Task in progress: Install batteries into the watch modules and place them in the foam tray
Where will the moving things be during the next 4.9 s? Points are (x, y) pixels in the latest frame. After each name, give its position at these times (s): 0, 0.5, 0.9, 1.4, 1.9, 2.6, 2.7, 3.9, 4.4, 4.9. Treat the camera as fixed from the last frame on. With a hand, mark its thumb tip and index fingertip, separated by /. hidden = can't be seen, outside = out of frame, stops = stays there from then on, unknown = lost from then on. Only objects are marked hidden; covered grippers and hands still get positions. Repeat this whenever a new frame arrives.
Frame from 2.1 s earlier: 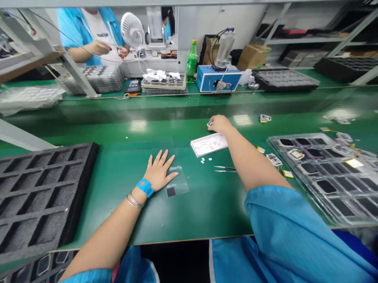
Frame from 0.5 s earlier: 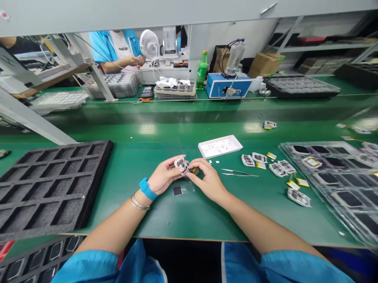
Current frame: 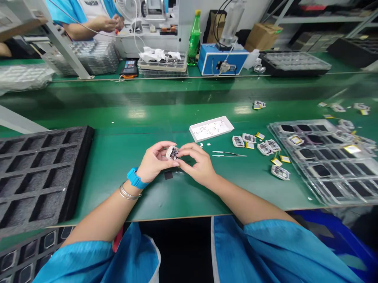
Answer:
white watch module with yellow-edged battery: (172, 153) (172, 154) (172, 153) (172, 153) (171, 152) (174, 153) (174, 153) (166, 149) (170, 151) (180, 161)
left hand: (180, 165)/(174, 146) (184, 165)/(172, 148) (184, 165)/(172, 148) (180, 162)/(170, 147) (178, 158)/(169, 145) (178, 159)/(174, 144) (179, 160)/(174, 145) (173, 150)/(166, 141) (176, 151)/(171, 143) (182, 163)/(183, 154)
right hand: (176, 159)/(176, 158) (178, 160)/(176, 162) (177, 160)/(176, 162) (177, 159)/(177, 159) (202, 132)/(202, 134) (195, 139)/(194, 139) (183, 151)/(183, 153) (172, 161)/(172, 152) (182, 153)/(183, 142) (182, 153)/(178, 146)

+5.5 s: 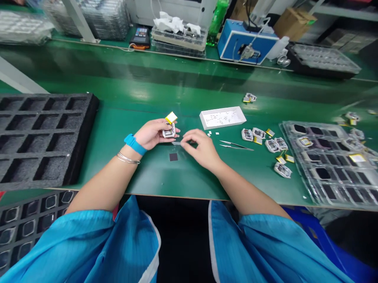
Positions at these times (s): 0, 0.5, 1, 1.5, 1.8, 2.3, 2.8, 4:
white watch module with yellow-edged battery: (169, 130) (168, 147) (168, 145) (180, 142) stops
small black adhesive pad: (175, 157) (175, 157) (182, 157) (183, 143) hidden hidden hidden hidden
left hand: (175, 128)/(177, 124) (175, 146)/(179, 143) (174, 144)/(178, 141) (185, 139)/(185, 137) (184, 139)/(184, 138) (184, 139)/(184, 138) (185, 139)/(183, 136) (189, 143)/(190, 139)
right hand: (182, 143)/(181, 143) (176, 153)/(174, 154) (183, 152)/(184, 155) (182, 143)/(188, 141) (182, 144)/(189, 139) (182, 143)/(188, 140) (183, 141)/(186, 137) (186, 135)/(184, 134)

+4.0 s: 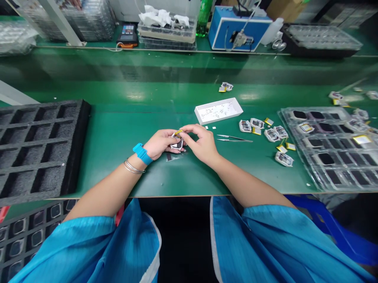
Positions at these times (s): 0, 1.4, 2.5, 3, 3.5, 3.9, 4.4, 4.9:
white watch module with yellow-edged battery: (177, 142) (171, 128) (70, 111) stops
white watch module with yellow-edged battery: (226, 86) (226, 86) (211, 81) (193, 92) (188, 116) (187, 123) stops
left hand: (184, 141)/(185, 137) (171, 125)/(173, 116) (156, 120)/(154, 109) (161, 121)/(158, 111) (178, 121)/(176, 107) (183, 136)/(181, 120) (184, 141)/(176, 123) (185, 139)/(177, 122)
right hand: (181, 133)/(179, 132) (179, 136)/(181, 119) (207, 89)/(209, 87) (191, 94)/(197, 91) (186, 126)/(193, 111) (184, 133)/(184, 129) (184, 133)/(179, 135) (186, 132)/(182, 136)

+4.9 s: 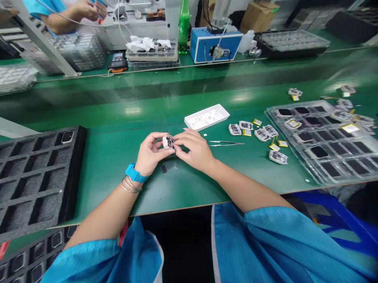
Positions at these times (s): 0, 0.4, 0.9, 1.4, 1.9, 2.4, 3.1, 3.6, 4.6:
white watch module with yellow-edged battery: (168, 142) (166, 142) (168, 146) (167, 145) (167, 143) (167, 142) (160, 142) (168, 148) (158, 140)
left hand: (175, 152)/(166, 136) (169, 145)/(168, 133) (176, 153)/(169, 139) (174, 151)/(168, 137) (177, 152)/(167, 137) (177, 150)/(167, 137) (165, 145)/(158, 129) (173, 150)/(167, 138) (159, 137)/(160, 133)
right hand: (176, 144)/(173, 148) (208, 117)/(202, 116) (173, 141)/(173, 141) (174, 140)/(173, 139) (175, 143)/(173, 146) (175, 143)/(174, 146) (171, 150)/(173, 139) (173, 143)/(171, 142) (170, 156)/(168, 146)

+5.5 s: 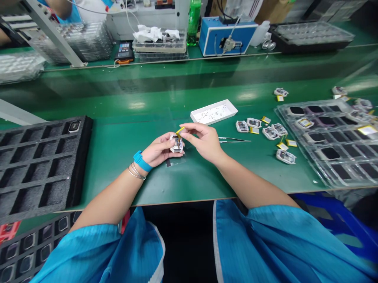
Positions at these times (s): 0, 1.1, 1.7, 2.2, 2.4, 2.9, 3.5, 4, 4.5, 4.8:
white watch module with yellow-edged battery: (177, 143) (163, 136) (163, 136) (165, 138) (168, 139) (172, 145) (171, 144) (176, 144) (175, 146) (173, 141)
small black adhesive pad: (168, 164) (168, 164) (168, 163) (171, 151) (177, 144) hidden hidden hidden hidden hidden
left hand: (178, 141)/(179, 138) (164, 132)/(164, 129) (166, 132)/(165, 130) (167, 133)/(167, 131) (171, 135)/(172, 133) (177, 139)/(178, 137) (177, 139)/(177, 137) (179, 145)/(182, 137) (176, 140)/(181, 136) (173, 136)/(176, 132)
right hand: (180, 134)/(178, 127) (168, 161)/(168, 162) (167, 159)/(169, 162) (172, 148)/(173, 152) (178, 140)/(181, 142) (174, 144)/(181, 139) (175, 144)/(176, 145) (179, 133)/(180, 135) (175, 138)/(175, 141) (175, 141)/(171, 145)

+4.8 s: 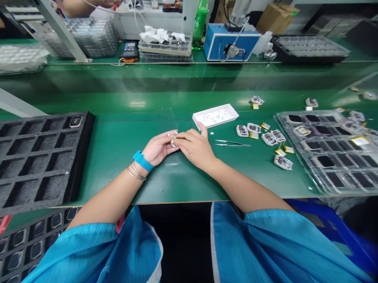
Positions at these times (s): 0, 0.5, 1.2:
white watch module with yellow-edged battery: (174, 141) (179, 142) (140, 121)
left hand: (174, 136)/(178, 132) (185, 144)/(185, 138) (134, 116)/(136, 111)
right hand: (177, 141)/(172, 145) (175, 150)/(171, 132) (166, 163)/(164, 146)

